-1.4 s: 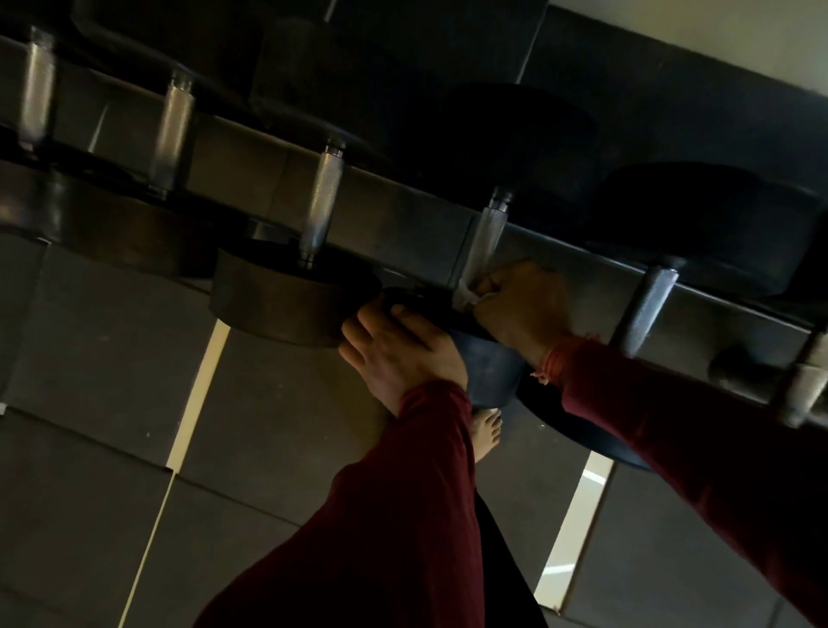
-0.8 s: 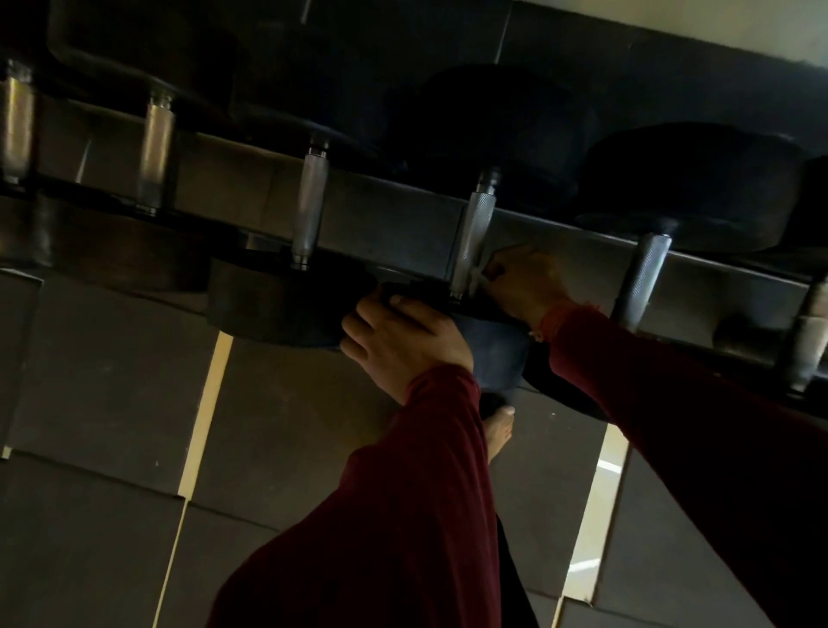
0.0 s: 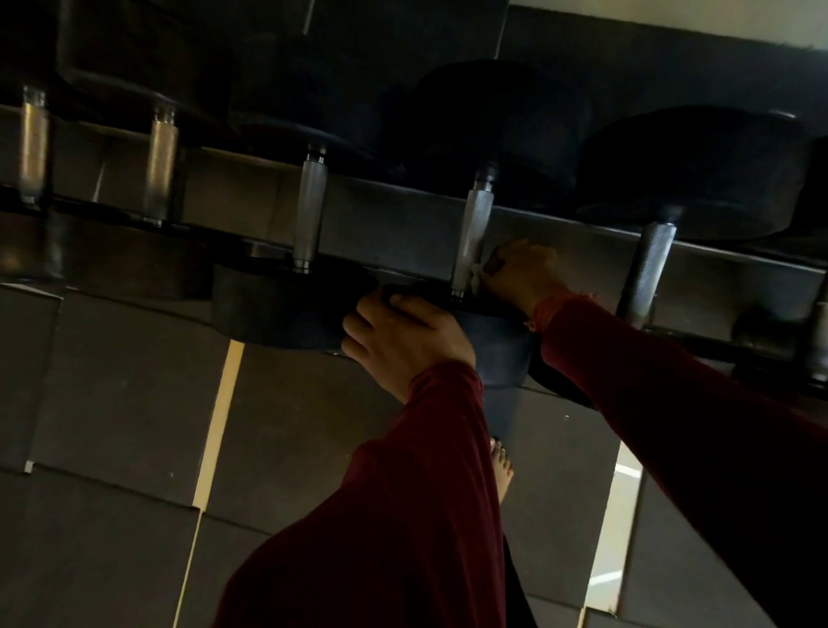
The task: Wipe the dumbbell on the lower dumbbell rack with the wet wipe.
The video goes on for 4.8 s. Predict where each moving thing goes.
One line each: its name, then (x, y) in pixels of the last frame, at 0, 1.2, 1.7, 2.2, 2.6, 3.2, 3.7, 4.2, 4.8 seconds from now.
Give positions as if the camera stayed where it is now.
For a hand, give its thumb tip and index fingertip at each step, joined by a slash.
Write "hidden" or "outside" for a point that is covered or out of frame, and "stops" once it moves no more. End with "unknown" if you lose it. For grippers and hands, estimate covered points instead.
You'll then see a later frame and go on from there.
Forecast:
white wet wipe: (479, 272) (459, 211) (509, 196) (512, 199) (514, 199) (480, 192) (458, 204) (465, 202) (482, 261)
right hand: (472, 266)/(490, 269) (461, 200)/(473, 224) (503, 195)/(510, 198) (500, 195)/(512, 199) (498, 199)/(512, 198) (487, 209)/(484, 192) (467, 228)/(467, 218) (470, 221)/(465, 217) (476, 276)/(479, 265)

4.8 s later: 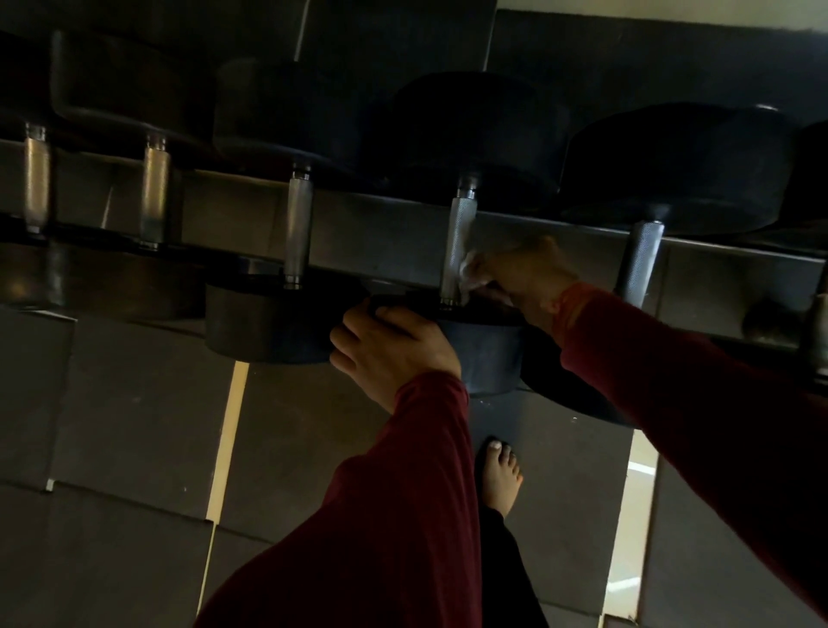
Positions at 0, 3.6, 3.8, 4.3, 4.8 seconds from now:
white wet wipe: (468, 269) (610, 324) (616, 326) (652, 316) (636, 317)
left hand: (385, 312)/(372, 309) (583, 343)/(557, 337) stops
right hand: (463, 285)/(466, 273) (610, 322)/(593, 324) (613, 315)/(593, 316) (655, 319)/(650, 318) (642, 316)/(643, 312)

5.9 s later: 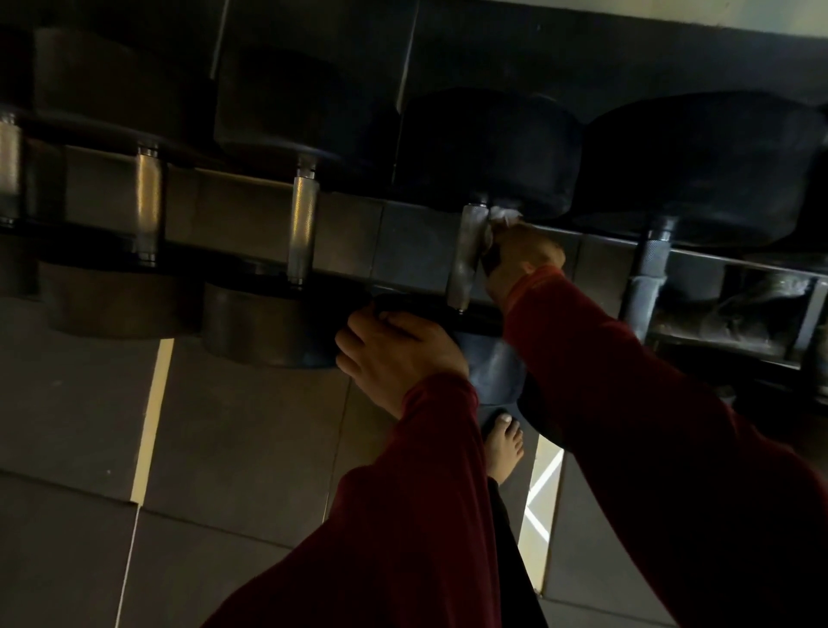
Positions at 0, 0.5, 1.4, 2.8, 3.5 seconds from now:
white wet wipe: (501, 219) (503, 217) (451, 222) (482, 261) (455, 252)
right hand: (517, 219)/(531, 220) (494, 223)/(501, 221) (482, 231)/(462, 215) (489, 256)/(489, 240) (467, 269)/(450, 262)

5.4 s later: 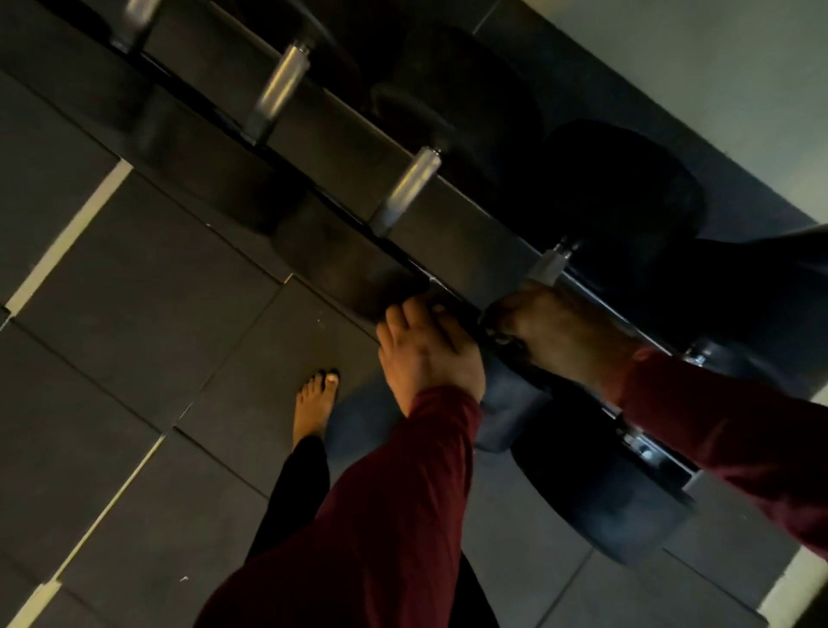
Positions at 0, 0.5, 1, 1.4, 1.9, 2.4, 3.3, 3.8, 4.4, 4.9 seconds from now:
white wet wipe: hidden hidden (509, 334) (509, 333) (500, 332) (505, 333) (569, 274) (574, 269) (569, 258) (566, 256)
right hand: (509, 333)/(490, 333) (527, 332)/(512, 338) (514, 333)/(504, 340) (518, 339)/(517, 337) (518, 339)/(520, 340) (508, 330)/(519, 341) (571, 258)/(572, 276) (572, 263)/(564, 273) (580, 259)/(566, 269) (539, 274)/(534, 263)

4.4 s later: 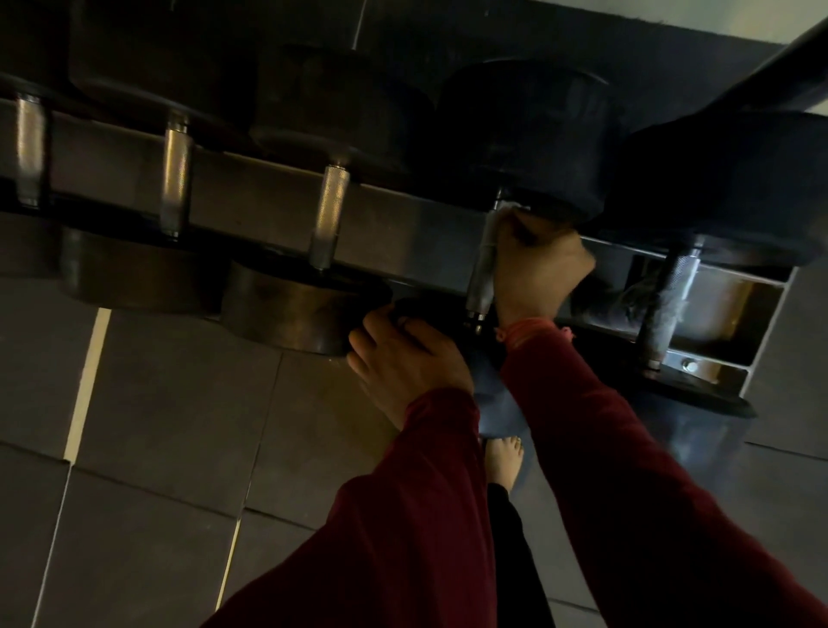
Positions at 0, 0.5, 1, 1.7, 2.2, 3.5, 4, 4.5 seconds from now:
white wet wipe: (505, 211) (503, 210) (501, 210) (500, 285) (508, 264) hidden hidden hidden
right hand: (514, 208)/(507, 223) (484, 239)/(476, 231) (491, 256)/(479, 228) (491, 273)/(499, 281) (496, 263)/(498, 266) unknown

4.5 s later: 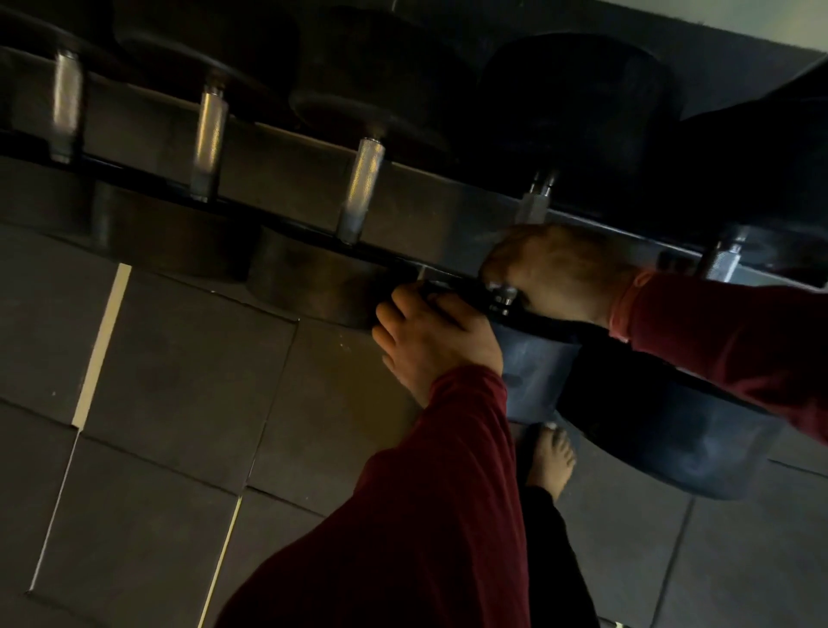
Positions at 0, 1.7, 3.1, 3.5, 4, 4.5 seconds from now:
white wet wipe: hidden hidden (696, 341) (705, 345) (711, 336) (714, 337)

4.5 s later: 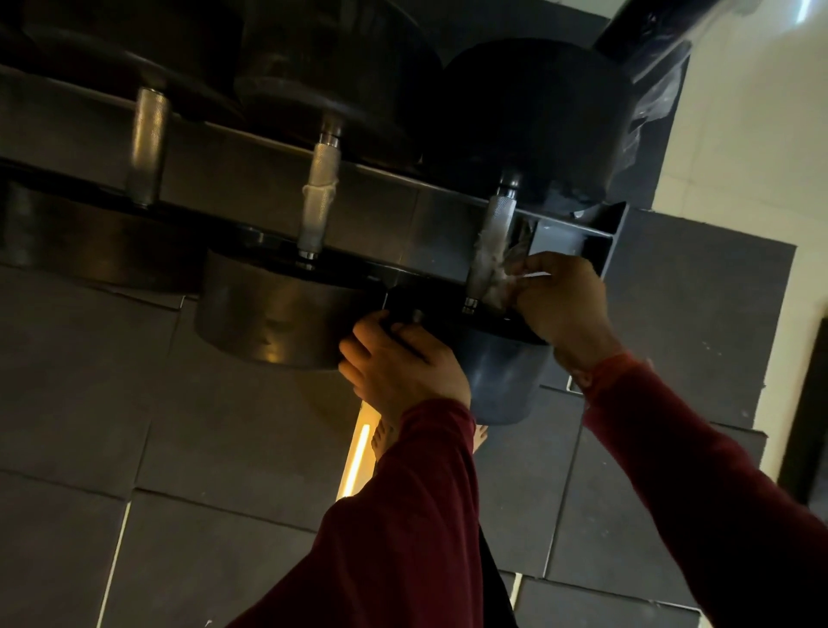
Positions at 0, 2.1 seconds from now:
white wet wipe: (499, 278) (520, 214)
right hand: (509, 286)/(507, 270) (519, 196)/(521, 197)

